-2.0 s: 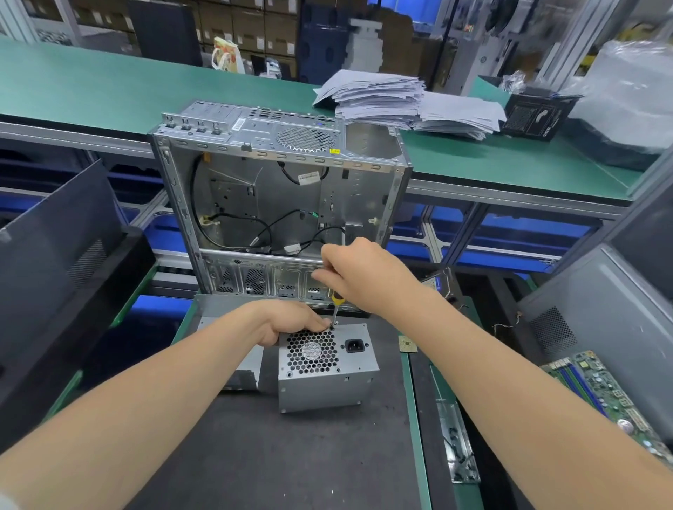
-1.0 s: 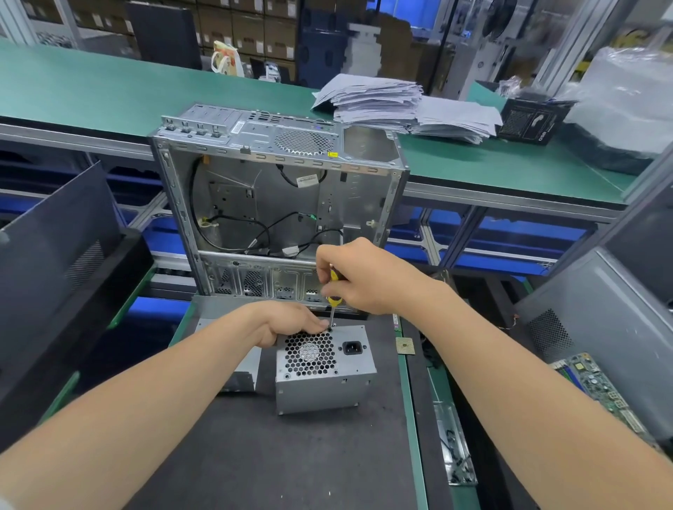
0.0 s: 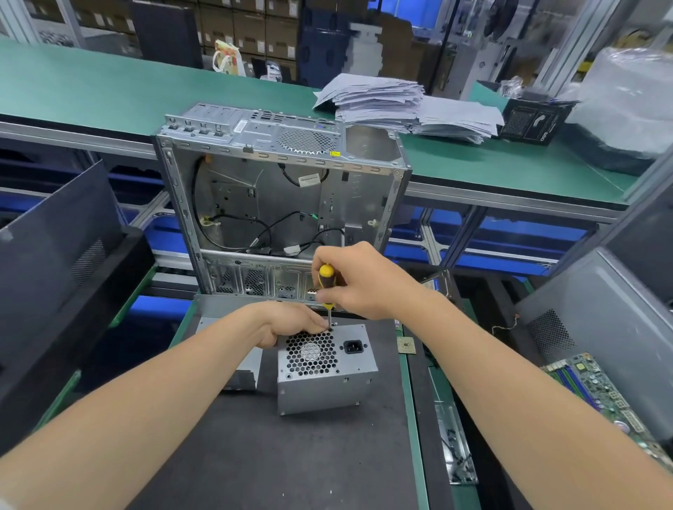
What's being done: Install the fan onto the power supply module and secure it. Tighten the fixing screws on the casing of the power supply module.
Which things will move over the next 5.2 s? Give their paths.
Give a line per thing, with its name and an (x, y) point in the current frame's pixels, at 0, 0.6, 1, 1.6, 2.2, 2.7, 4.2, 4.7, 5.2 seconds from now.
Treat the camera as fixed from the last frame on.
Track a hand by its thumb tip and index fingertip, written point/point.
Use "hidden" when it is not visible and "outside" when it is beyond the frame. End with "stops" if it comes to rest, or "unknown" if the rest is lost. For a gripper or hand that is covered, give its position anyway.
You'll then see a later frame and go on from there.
yellow and black screwdriver: (328, 292) (332, 292) (335, 287) (386, 310) (382, 410) (381, 378) stops
left hand: (320, 330)/(328, 326) (322, 330)/(330, 327) (325, 328)/(329, 324) (333, 322)/(328, 328) (354, 309)/(360, 313) (448, 370)/(455, 373) (400, 407)/(407, 396) stops
right hand: (319, 294)/(323, 282) (318, 294)/(318, 287) (317, 282)/(326, 279) (377, 313)/(378, 315) (373, 395)/(375, 389) (478, 415)/(468, 409) (450, 440)/(455, 445) (444, 445)/(446, 441) (453, 439)/(444, 440)

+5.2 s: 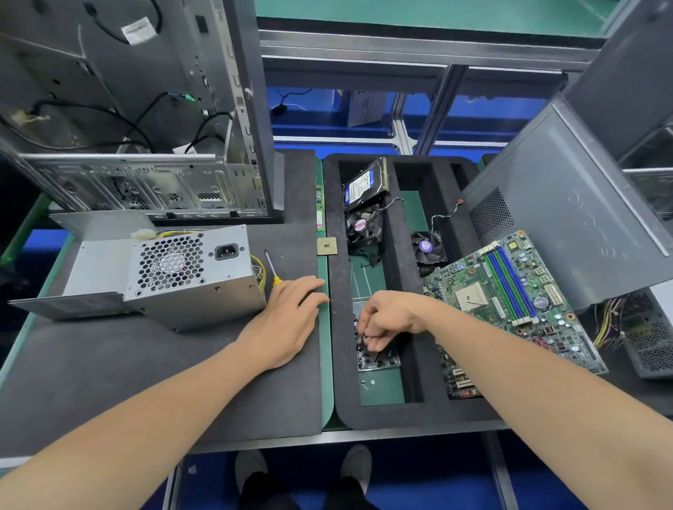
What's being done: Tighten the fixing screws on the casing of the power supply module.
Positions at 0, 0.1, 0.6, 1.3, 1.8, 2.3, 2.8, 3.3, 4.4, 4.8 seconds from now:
small silver screw: hidden hidden hidden hidden hidden hidden hidden (276, 216) (158, 245) (154, 246)
left hand: (311, 309)/(319, 299) (311, 308)/(319, 299) (311, 309)/(320, 299) (310, 309)/(319, 299) (309, 309)/(319, 299) (309, 310)/(319, 299) (305, 313)/(322, 301) (231, 238)/(251, 219) (141, 255)/(157, 250) (138, 255)/(160, 251)
right hand: (375, 332)/(365, 334) (376, 330)/(365, 332) (384, 326)/(369, 327) (369, 356)/(366, 354) (367, 355)/(368, 351) (360, 364)/(365, 362) (368, 347)/(370, 341) (283, 226)/(284, 227) (142, 247)/(134, 243) (137, 246)/(132, 241)

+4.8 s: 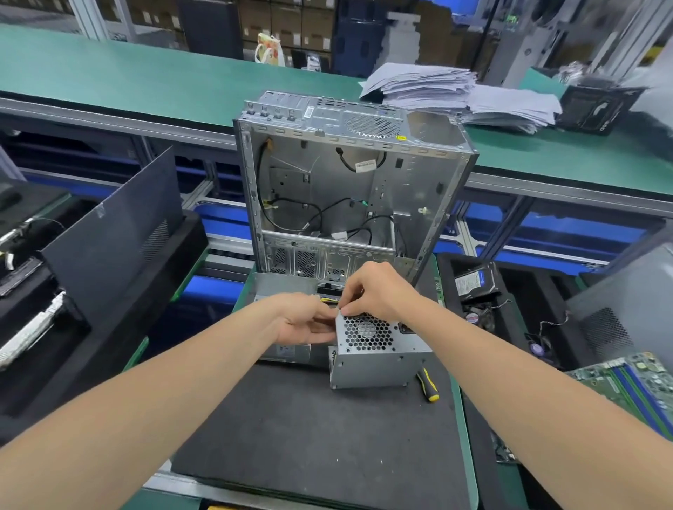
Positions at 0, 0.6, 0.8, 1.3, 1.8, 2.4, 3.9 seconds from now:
yellow and black screwdriver: (426, 383) (426, 383) (426, 383) (426, 383) (426, 383) (426, 383) (381, 264)
left hand: (337, 319)/(342, 318) (341, 320)/(343, 319) (340, 319)/(345, 320) (337, 319)/(344, 322) (334, 321)/(341, 322) (349, 281)/(354, 282) (343, 311)/(347, 312)
right hand: (342, 313)/(341, 308) (340, 314)/(341, 309) (341, 312)/(344, 309) (342, 315)/(344, 310) (342, 315)/(342, 309) (383, 289)/(380, 291) (376, 256)/(387, 269)

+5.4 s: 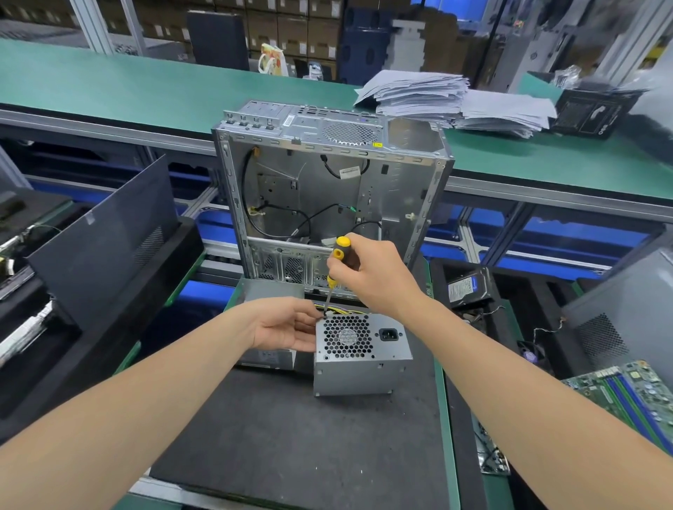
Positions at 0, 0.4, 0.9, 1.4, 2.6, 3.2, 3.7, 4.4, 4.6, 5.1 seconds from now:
yellow and black screwdriver: (335, 267) (340, 266) (342, 264) (343, 267) (340, 268) (324, 274) (326, 273) stops
right hand: (330, 258)/(344, 268) (334, 257)/(344, 267) (340, 255)/(348, 266) (341, 257)/(349, 268) (336, 259)/(345, 270) (308, 274)/(311, 263) (310, 265)/(336, 261) (317, 276)/(318, 270) (314, 265)/(337, 266) (308, 265)/(337, 261)

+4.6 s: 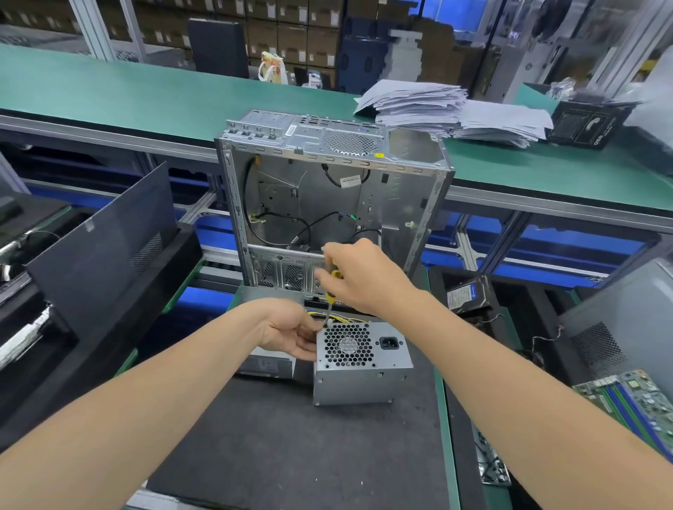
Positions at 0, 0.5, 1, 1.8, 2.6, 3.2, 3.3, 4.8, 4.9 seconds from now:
yellow and black screwdriver: (333, 284) (332, 281) (321, 288) (334, 278) (319, 293) (329, 278) (338, 274) (414, 417) (414, 417)
left hand: (318, 332)/(325, 333) (320, 333)/(326, 334) (319, 334)/(327, 336) (322, 334)/(329, 335) (322, 335)/(331, 333) (324, 330)/(331, 336) (325, 331)/(331, 335) (477, 387)/(489, 394) (479, 398)/(488, 403)
right hand: (315, 274)/(338, 275) (309, 274)/(338, 270) (314, 296)/(316, 289) (308, 271)/(334, 269) (321, 304)/(312, 298) (311, 287)/(326, 279) (324, 278)/(334, 274) (513, 416)/(510, 395) (516, 419)/(511, 391)

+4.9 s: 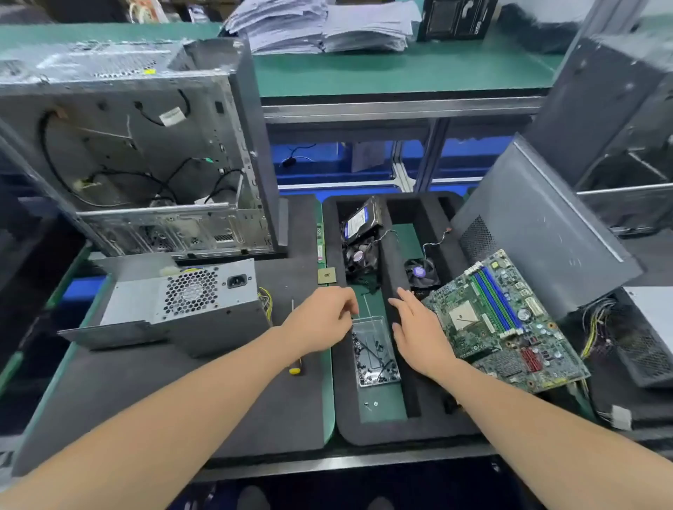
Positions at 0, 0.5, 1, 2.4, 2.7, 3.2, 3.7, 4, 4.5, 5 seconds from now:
yellow and black screwdriver: (294, 360) (294, 360) (294, 360) (294, 360) (294, 360) (294, 360) (294, 360) (294, 360) (294, 360) (293, 267)
small silver screw: hidden hidden hidden (174, 267) (168, 310) (162, 321) (164, 323) (166, 324) (174, 316) (174, 316)
left hand: (343, 311)/(354, 314) (372, 326)/(372, 327) (380, 337)/(375, 329) (150, 277)/(151, 283) (157, 320)/(171, 314) (159, 319)/(167, 309) (159, 321)/(161, 308) (165, 318)/(160, 306) (171, 317)/(158, 310) (171, 318)/(161, 310)
right hand: (396, 323)/(394, 298) (404, 319)/(394, 300) (405, 319)/(394, 299) (172, 273)/(176, 268) (169, 308)/(161, 303) (160, 321)/(156, 311) (162, 326)/(164, 315) (165, 329)/(169, 309) (280, 281)/(291, 288) (293, 274)/(299, 268)

